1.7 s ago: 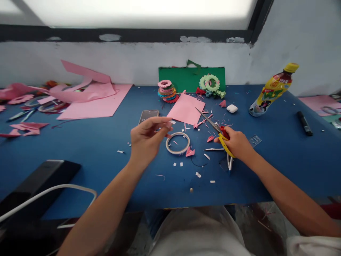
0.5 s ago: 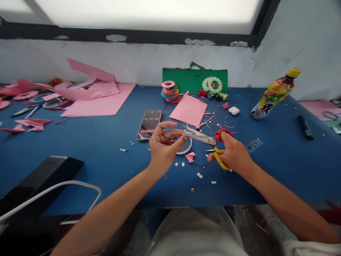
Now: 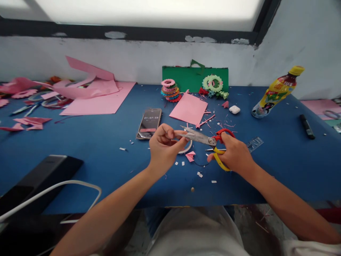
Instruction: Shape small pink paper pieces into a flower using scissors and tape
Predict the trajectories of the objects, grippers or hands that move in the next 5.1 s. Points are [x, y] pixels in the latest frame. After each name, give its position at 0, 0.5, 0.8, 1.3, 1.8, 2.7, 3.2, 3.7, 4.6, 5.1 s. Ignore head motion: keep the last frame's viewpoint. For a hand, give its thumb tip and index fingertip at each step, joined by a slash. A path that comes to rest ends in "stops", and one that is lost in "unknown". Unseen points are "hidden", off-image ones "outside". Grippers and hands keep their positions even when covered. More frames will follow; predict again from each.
red and yellow handled scissors: [214, 143] [214, 143] [214, 142] [214, 142] [214, 140] [238, 126] stops
small folded pink paper petal: [190, 156] [190, 156] [190, 156] [190, 156] [190, 156] [190, 156] [190, 156] [192, 157] [204, 147] [206, 147]
small white tape strip: [189, 134] [190, 134] [190, 133] [190, 135] [191, 135] [194, 134] [200, 150] [205, 144] hidden hidden
left hand: [188, 137]/[172, 139] [187, 137]/[171, 141] [188, 137]/[171, 141] [188, 137]/[172, 140] [187, 139]/[180, 123] [182, 131]/[183, 115] [195, 143]/[197, 129] [193, 151]/[202, 135] [203, 149]/[198, 133] [205, 152]/[201, 135]
right hand: [207, 153]/[219, 142] [209, 150]/[222, 144] [209, 148]/[222, 143] [208, 151]/[218, 146] [210, 148]/[223, 139] [236, 131]/[245, 125] [204, 153]/[203, 150] [208, 146]/[209, 147] [204, 153]/[213, 143] [207, 151]/[212, 143]

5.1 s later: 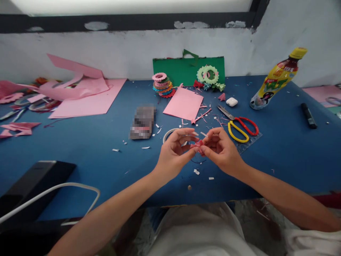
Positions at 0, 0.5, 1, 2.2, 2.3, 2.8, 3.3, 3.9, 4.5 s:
right hand: [202, 149]/[207, 139] [206, 157]/[206, 156] [206, 160]/[207, 159] [205, 157]/[200, 157] [205, 158]/[199, 156] [205, 155]/[202, 154] [205, 152]/[205, 155] [206, 152]/[206, 154] [204, 156]/[206, 158]

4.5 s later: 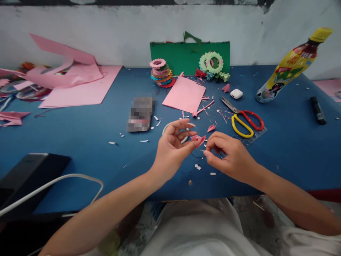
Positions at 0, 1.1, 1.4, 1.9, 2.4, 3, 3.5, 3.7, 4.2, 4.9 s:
left hand: [200, 144]/[190, 122] [203, 147]/[196, 128] stops
right hand: [207, 152]/[208, 154] [208, 149]/[210, 151] [209, 149]/[209, 152] [209, 148]/[209, 151] [210, 148]/[208, 151] [208, 149]/[208, 152] [207, 149]/[208, 151] [207, 149]/[208, 150] [207, 148]/[206, 146] [206, 151]/[204, 148]

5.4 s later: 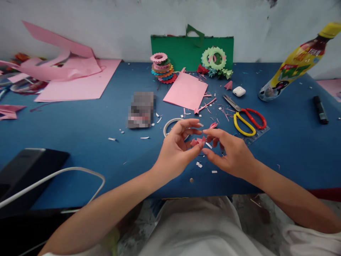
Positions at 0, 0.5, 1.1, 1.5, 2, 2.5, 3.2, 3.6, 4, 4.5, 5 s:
small folded pink paper petal: [198, 142] [200, 143] [199, 144] [198, 145] [198, 146] [200, 145] [202, 149] [205, 148] [203, 138] [208, 140] [204, 137]
left hand: [206, 144]/[199, 124] [206, 144]/[201, 125] [205, 145]/[203, 126] [206, 142]/[202, 126] [204, 146]/[202, 126] [207, 146]/[203, 126] [206, 152]/[204, 124] [209, 150]/[199, 118] [206, 139]/[195, 118] [211, 149]/[211, 131] [207, 143]/[206, 129]
right hand: [205, 150]/[203, 133] [207, 148]/[202, 135] [207, 150]/[201, 138] [207, 151]/[200, 139] [207, 149]/[201, 138] [208, 146]/[204, 134] [211, 134]/[209, 131] [218, 131]/[218, 134] [205, 149]/[212, 138] [214, 138]/[220, 131] [211, 142]/[209, 142]

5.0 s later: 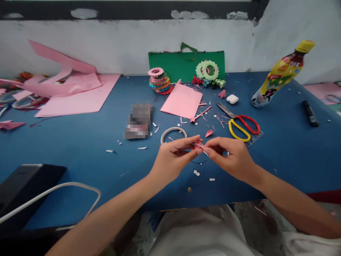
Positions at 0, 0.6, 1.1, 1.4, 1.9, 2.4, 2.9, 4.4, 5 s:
left hand: [202, 152]/[201, 138] [202, 152]/[202, 140] [201, 154]/[205, 144] [201, 154]/[207, 147] [201, 153]/[205, 145] [201, 152]/[202, 139] [202, 151]/[202, 139] [200, 153]/[206, 145] [199, 154]/[208, 145]

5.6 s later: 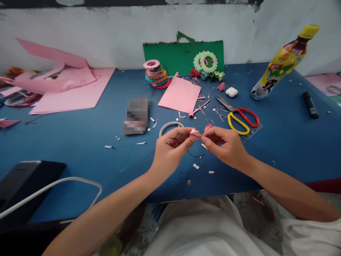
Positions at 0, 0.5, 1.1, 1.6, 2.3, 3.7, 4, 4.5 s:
red and yellow handled scissors: [236, 113] [236, 113] [236, 113] [236, 113] [236, 114] [229, 133] stops
small folded pink paper petal: [196, 134] [199, 140] [199, 137] [198, 137] [190, 136] stops
left hand: [196, 138]/[195, 132] [201, 145]/[199, 134] [200, 142]/[198, 132] [198, 139]/[198, 131] [194, 134]/[189, 133] [190, 140]/[192, 134] stops
right hand: [202, 140]/[202, 141] [202, 141]/[205, 143] [205, 141]/[202, 141] [209, 135]/[205, 136] [236, 120]/[244, 116] [227, 136]/[242, 129] stops

